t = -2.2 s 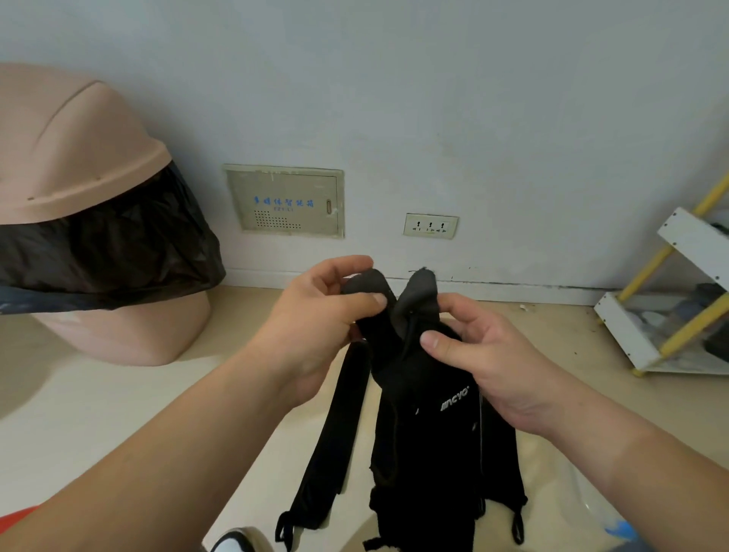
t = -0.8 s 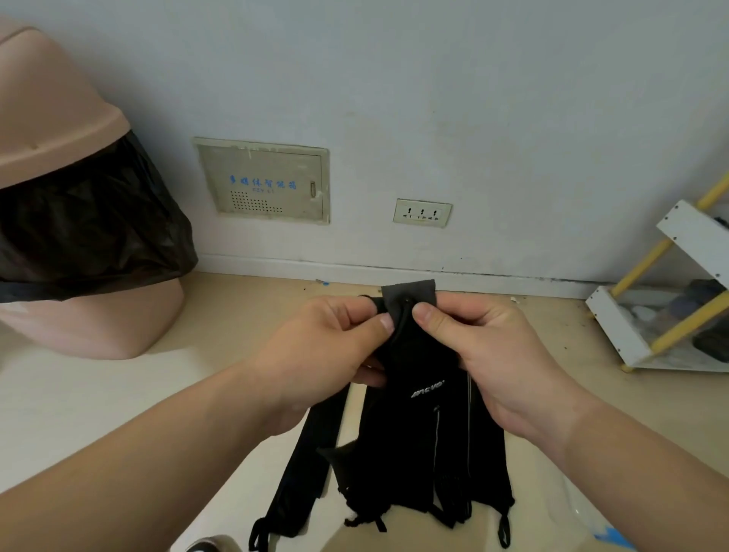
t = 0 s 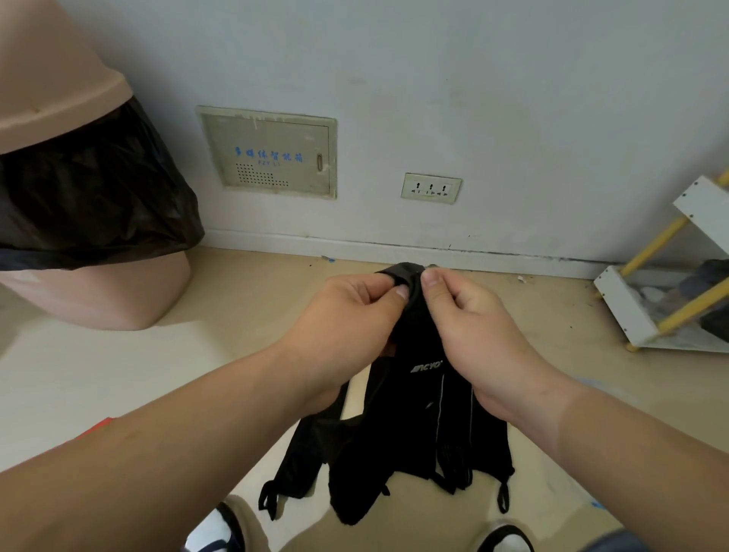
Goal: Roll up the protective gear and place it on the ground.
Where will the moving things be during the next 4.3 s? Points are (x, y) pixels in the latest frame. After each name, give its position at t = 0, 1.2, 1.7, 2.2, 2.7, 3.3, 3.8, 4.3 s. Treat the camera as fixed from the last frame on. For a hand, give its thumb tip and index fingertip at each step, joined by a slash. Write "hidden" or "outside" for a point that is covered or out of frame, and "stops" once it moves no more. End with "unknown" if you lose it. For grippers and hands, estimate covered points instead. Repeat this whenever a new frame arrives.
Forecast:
black wrist wraps with white logo: (393, 393) (405, 346) (414, 341) (375, 323) (403, 335) (422, 313) (395, 340) (378, 312)
left hand: (403, 292)/(426, 309) (418, 295)/(428, 296) (412, 300)/(424, 302) (360, 236)/(374, 245) (393, 293)/(412, 304) (418, 323)/(436, 314) (392, 295)/(414, 302) (333, 261)/(351, 292)
right hand: (423, 272)/(396, 289) (426, 251)/(408, 262) (441, 240)/(409, 260) (384, 276)/(362, 282) (407, 267)/(388, 276) (427, 256)/(410, 265) (403, 289)/(383, 307) (390, 284)/(369, 288)

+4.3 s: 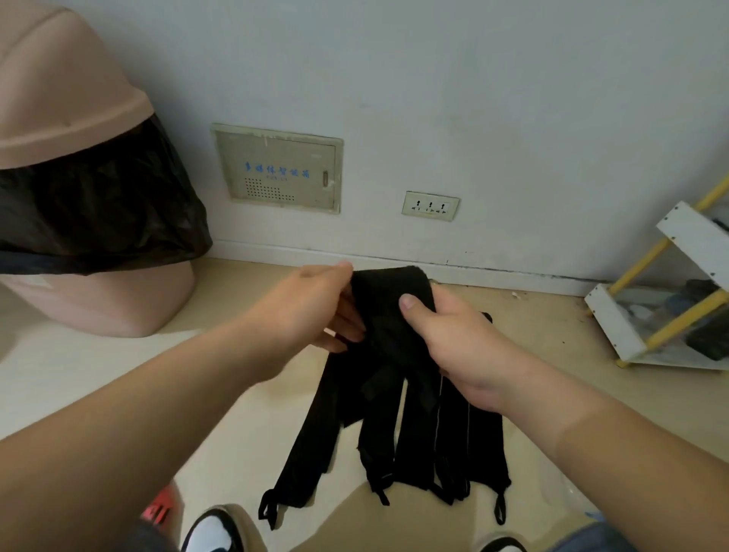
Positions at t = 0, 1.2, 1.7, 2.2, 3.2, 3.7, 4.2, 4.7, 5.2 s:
left hand: (350, 271)/(364, 300) (374, 267)/(393, 272) (373, 266)/(389, 261) (372, 268)/(404, 250) (372, 241)/(402, 245) (391, 254)/(404, 249) (393, 277)/(391, 274) (388, 270)/(389, 264) (394, 252)/(395, 264)
right hand: (401, 293)/(381, 296) (396, 266)/(379, 274) (413, 264)/(394, 282) (407, 263)/(390, 259) (418, 253)/(403, 243) (401, 268)/(414, 256) (404, 272)/(400, 260) (398, 273)/(388, 255) (410, 275)/(398, 259)

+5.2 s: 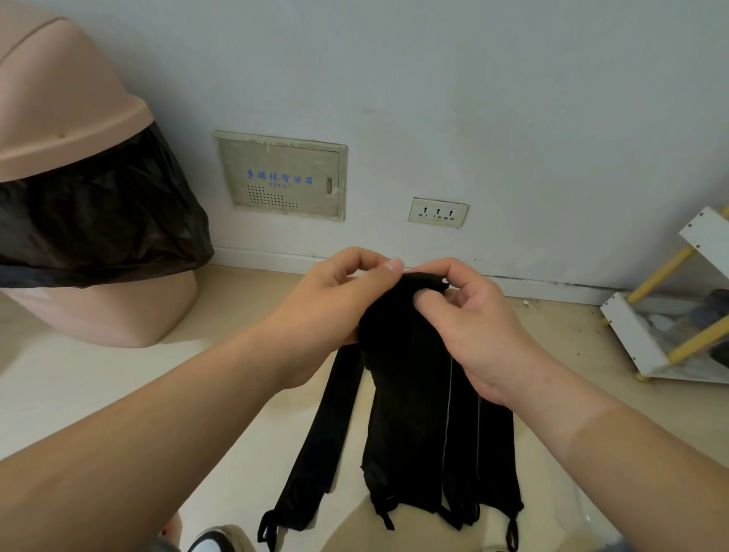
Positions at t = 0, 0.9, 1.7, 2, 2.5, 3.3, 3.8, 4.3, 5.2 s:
black wrist wraps with white logo: (404, 353) (386, 357) (393, 344) (403, 353) (389, 349) (372, 335) (385, 338) (382, 336) (389, 330)
left hand: (396, 273)/(398, 285) (392, 298)/(408, 290) (393, 288)/(403, 297) (403, 288)/(411, 302) (389, 281)/(400, 289) (374, 283)/(385, 270) (381, 284)/(386, 291) (385, 304)/(388, 285) (379, 262)/(385, 277)
right hand: (414, 296)/(401, 280) (398, 294)/(388, 293) (404, 299)/(401, 294) (401, 301)/(398, 299) (399, 299)/(386, 282) (387, 270)/(377, 280) (385, 306)/(388, 285) (383, 269)/(370, 288) (382, 299)/(378, 267)

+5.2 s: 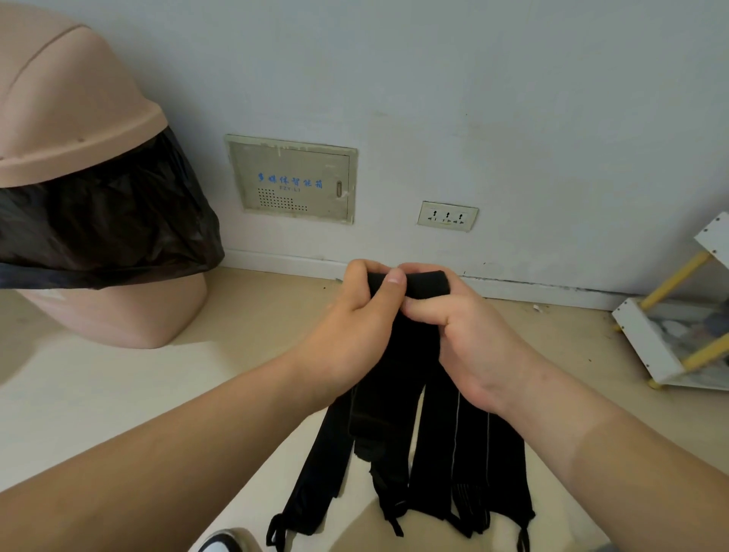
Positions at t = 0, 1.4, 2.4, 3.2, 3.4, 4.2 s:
left hand: (395, 267)/(400, 282) (403, 295)/(401, 275) (394, 296)/(393, 262) (415, 292)/(407, 291) (406, 295)/(410, 294) (399, 311)/(406, 273)
right hand: (397, 304)/(392, 272) (401, 270)/(380, 280) (411, 283)/(391, 269) (453, 241)/(383, 287) (464, 242)/(386, 283) (396, 265)/(372, 289)

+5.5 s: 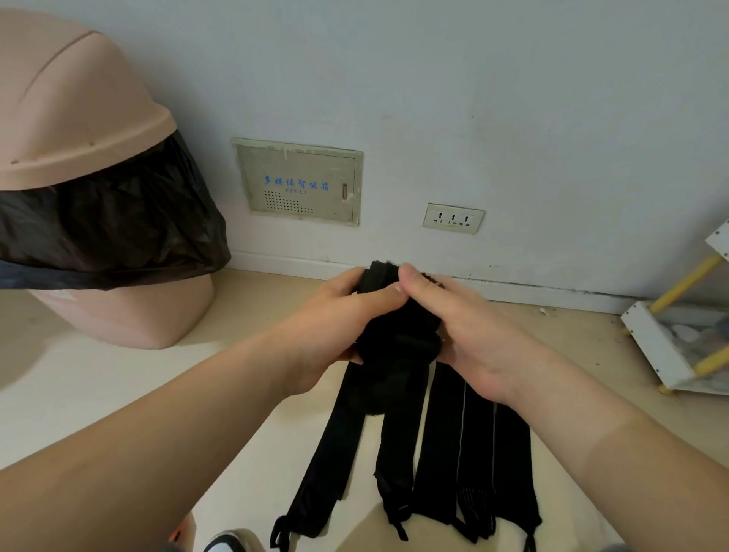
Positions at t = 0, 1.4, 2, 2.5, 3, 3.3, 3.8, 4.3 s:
black wrist wraps with white logo: (399, 324) (417, 273) (408, 282) (426, 288) (434, 296) (440, 292) (436, 298) (411, 313)
left hand: (410, 287)/(406, 287) (396, 286)/(380, 299) (384, 269)/(365, 281) (403, 295)/(396, 286) (394, 283)/(423, 299) (400, 263)/(427, 277) (365, 283)/(372, 281) (420, 316)/(418, 310)
right hand: (399, 268)/(380, 283) (407, 281)/(424, 266) (425, 290)/(413, 272) (413, 308)/(398, 278) (397, 311)/(429, 277) (397, 299)/(437, 272) (436, 287)/(417, 272) (409, 293)/(400, 297)

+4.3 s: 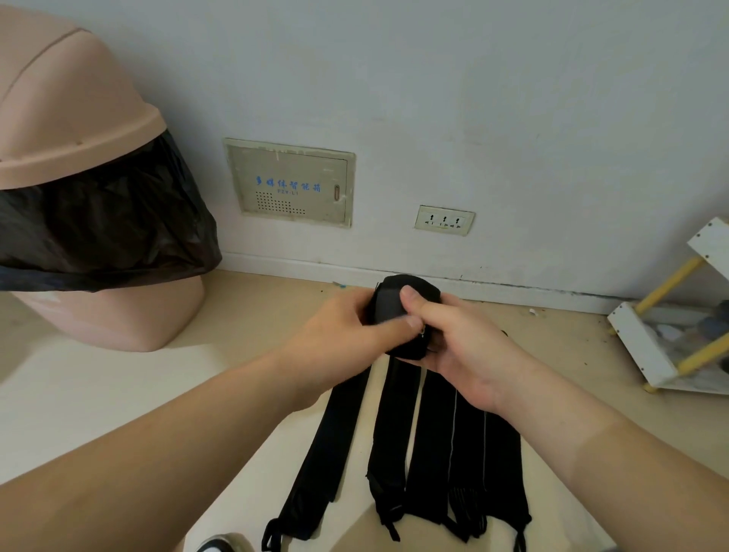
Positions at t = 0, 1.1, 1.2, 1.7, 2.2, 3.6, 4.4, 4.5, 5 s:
black wrist wraps with white logo: (403, 314) (302, 357) (285, 380) (283, 403) (273, 400) stops
black wrist wraps with white and yellow logo: (336, 423) (336, 423) (336, 423) (336, 423) (336, 423) (336, 394) (366, 330) (373, 320) (422, 353)
left hand: (412, 317)/(410, 312) (322, 382)/(309, 357) (301, 395)/(290, 380) (291, 397)/(270, 397) (272, 389)/(247, 381) (328, 418)/(329, 423) (359, 298)/(371, 312) (368, 275)/(383, 291) (377, 295)/(385, 305)
right hand: (401, 294)/(392, 298) (311, 363)/(318, 340) (295, 373)/(308, 353) (318, 402)/(324, 409) (343, 415)/(348, 416) (330, 411)/(333, 425) (363, 284)/(352, 293) (378, 265)/(360, 278) (436, 277)/(404, 302)

